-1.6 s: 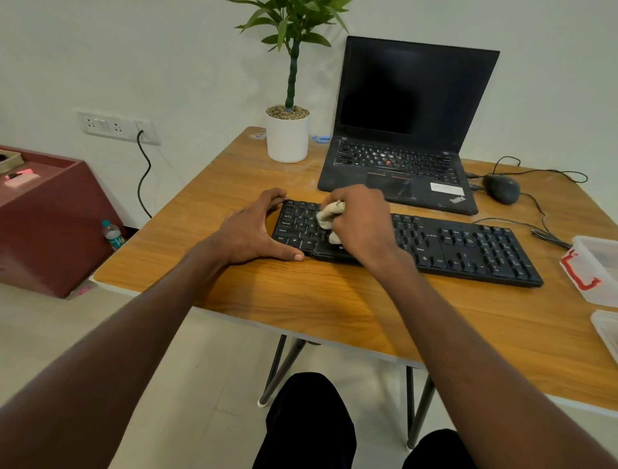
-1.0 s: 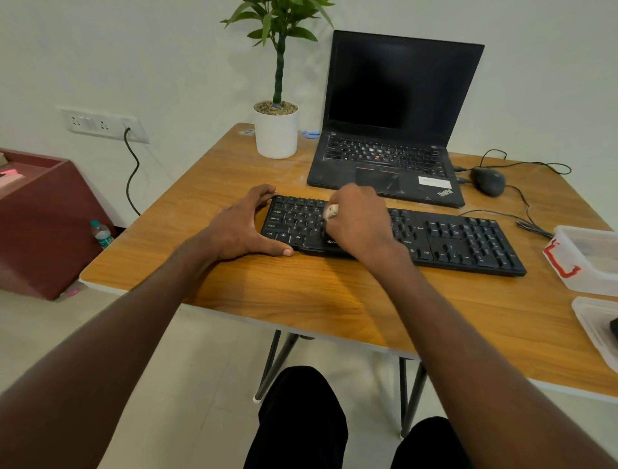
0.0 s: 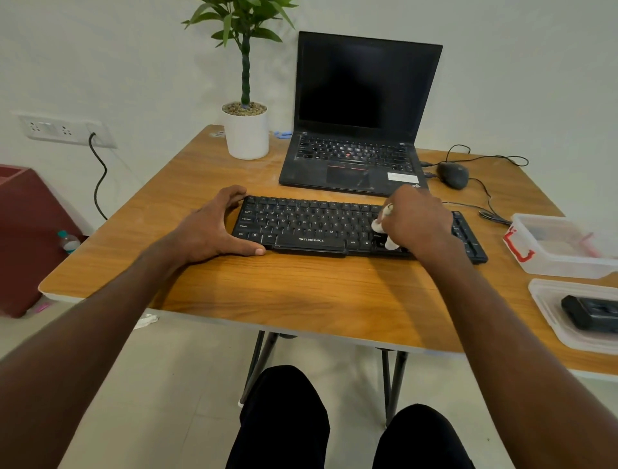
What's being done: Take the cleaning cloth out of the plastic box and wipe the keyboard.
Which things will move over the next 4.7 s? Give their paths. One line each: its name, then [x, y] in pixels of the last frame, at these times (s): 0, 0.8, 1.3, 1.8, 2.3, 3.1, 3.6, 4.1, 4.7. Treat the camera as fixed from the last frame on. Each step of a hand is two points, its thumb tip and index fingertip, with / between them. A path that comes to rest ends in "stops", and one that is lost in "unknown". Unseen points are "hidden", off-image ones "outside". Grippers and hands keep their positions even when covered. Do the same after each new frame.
beige cleaning cloth: [382, 222] [388, 227] [336, 229] [253, 218] [282, 223] [331, 225] [317, 222] [359, 222] [401, 227]
right hand: [384, 218]/[392, 207] [390, 231]/[386, 222] [344, 236]/[345, 232] [254, 224]/[251, 212] [281, 222]/[282, 208] [332, 223]/[327, 213] [325, 226]/[314, 218] [364, 226]/[365, 215] [408, 231]/[407, 216]

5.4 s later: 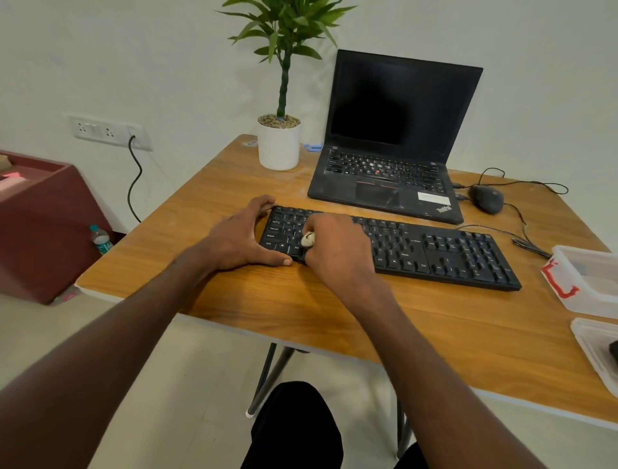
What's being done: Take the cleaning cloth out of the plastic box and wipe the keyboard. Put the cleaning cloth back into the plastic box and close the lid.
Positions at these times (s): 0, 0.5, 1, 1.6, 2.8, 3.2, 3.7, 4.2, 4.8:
beige cleaning cloth: [308, 240] [303, 242] [360, 250] [385, 258] [421, 274] [402, 266] [327, 235] [423, 263] [455, 273]
left hand: [290, 264]/[276, 199] [290, 264]/[275, 199] [292, 262]/[276, 199] [291, 261]/[275, 199] [290, 264]/[279, 199] [290, 264]/[280, 200] [290, 263]/[277, 199] [293, 263]/[280, 200] [412, 234]/[396, 222]
right hand: [305, 247]/[299, 231] [302, 238]/[309, 220] [362, 252]/[366, 239] [387, 264]/[386, 242] [428, 267]/[433, 250] [393, 275]/[407, 257] [324, 242]/[318, 224] [425, 260]/[422, 240] [493, 242]/[478, 243]

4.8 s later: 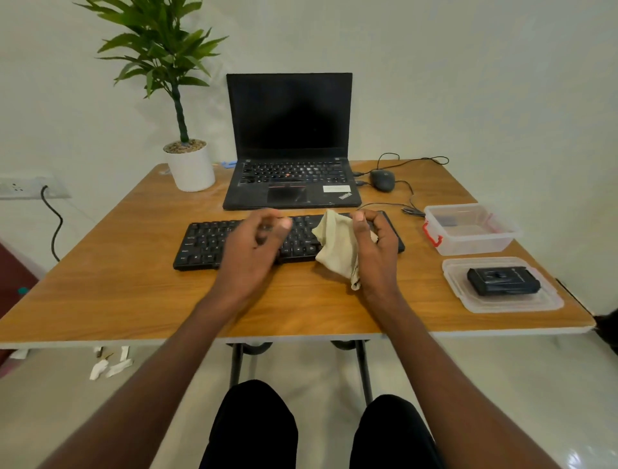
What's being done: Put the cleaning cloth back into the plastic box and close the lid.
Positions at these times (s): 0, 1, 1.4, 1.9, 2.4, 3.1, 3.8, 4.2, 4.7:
beige cleaning cloth: [338, 246] [323, 248] [349, 244] [456, 222] [487, 208] [467, 226] [488, 230] [488, 230] hidden
small black device: [503, 280] [503, 280] [503, 280] [503, 280] [503, 280] [503, 280] [503, 280] [503, 281] [479, 219]
left hand: [290, 221]/[283, 214] [298, 215]/[298, 225] [339, 234]/[330, 219] [432, 224]/[419, 205] [458, 209]/[462, 198] [454, 221]/[452, 216] [466, 238]/[470, 228] [468, 279]/[469, 265] [446, 261]/[447, 256]
right hand: [358, 214]/[352, 217] [337, 227]/[335, 222] [368, 222]/[372, 209] [472, 223]/[476, 216] [505, 212]/[501, 197] [473, 225]/[475, 220] [510, 225]/[508, 222] [498, 294]/[497, 264] [466, 234]/[470, 213]

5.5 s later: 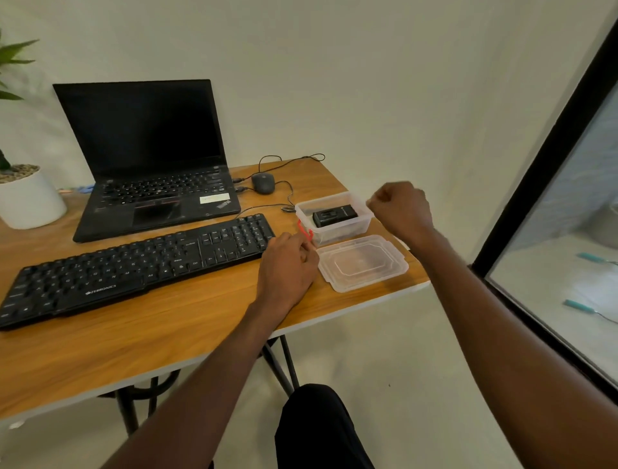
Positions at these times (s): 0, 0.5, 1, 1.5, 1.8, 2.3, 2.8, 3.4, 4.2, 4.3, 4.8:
clear plastic lid: [361, 262] [365, 261] [346, 178] [337, 205] [330, 221] [311, 227] [314, 224] [317, 221] [337, 222] [336, 222] [330, 222]
clear plastic box with red latches: [334, 219] [334, 219] [334, 219] [334, 219] [333, 236] [318, 243] [317, 242] [316, 239] [339, 235] [337, 235] [332, 236]
left hand: [310, 247]/[311, 251] [322, 253]/[321, 263] [305, 198]/[302, 187] [304, 226]/[303, 214] [293, 222]/[285, 225] [283, 221]/[290, 238] [292, 244]/[295, 242] [287, 229]/[288, 233] [306, 224]/[292, 212] stops
right hand: [372, 202]/[373, 207] [401, 244]/[398, 242] [385, 179]/[376, 168] [368, 202]/[370, 198] [363, 212]/[366, 203] [318, 224]/[310, 215] [315, 226]/[307, 220] [314, 226]/[305, 220] [380, 213]/[376, 234] [373, 214]/[376, 231] [368, 216]/[373, 210]

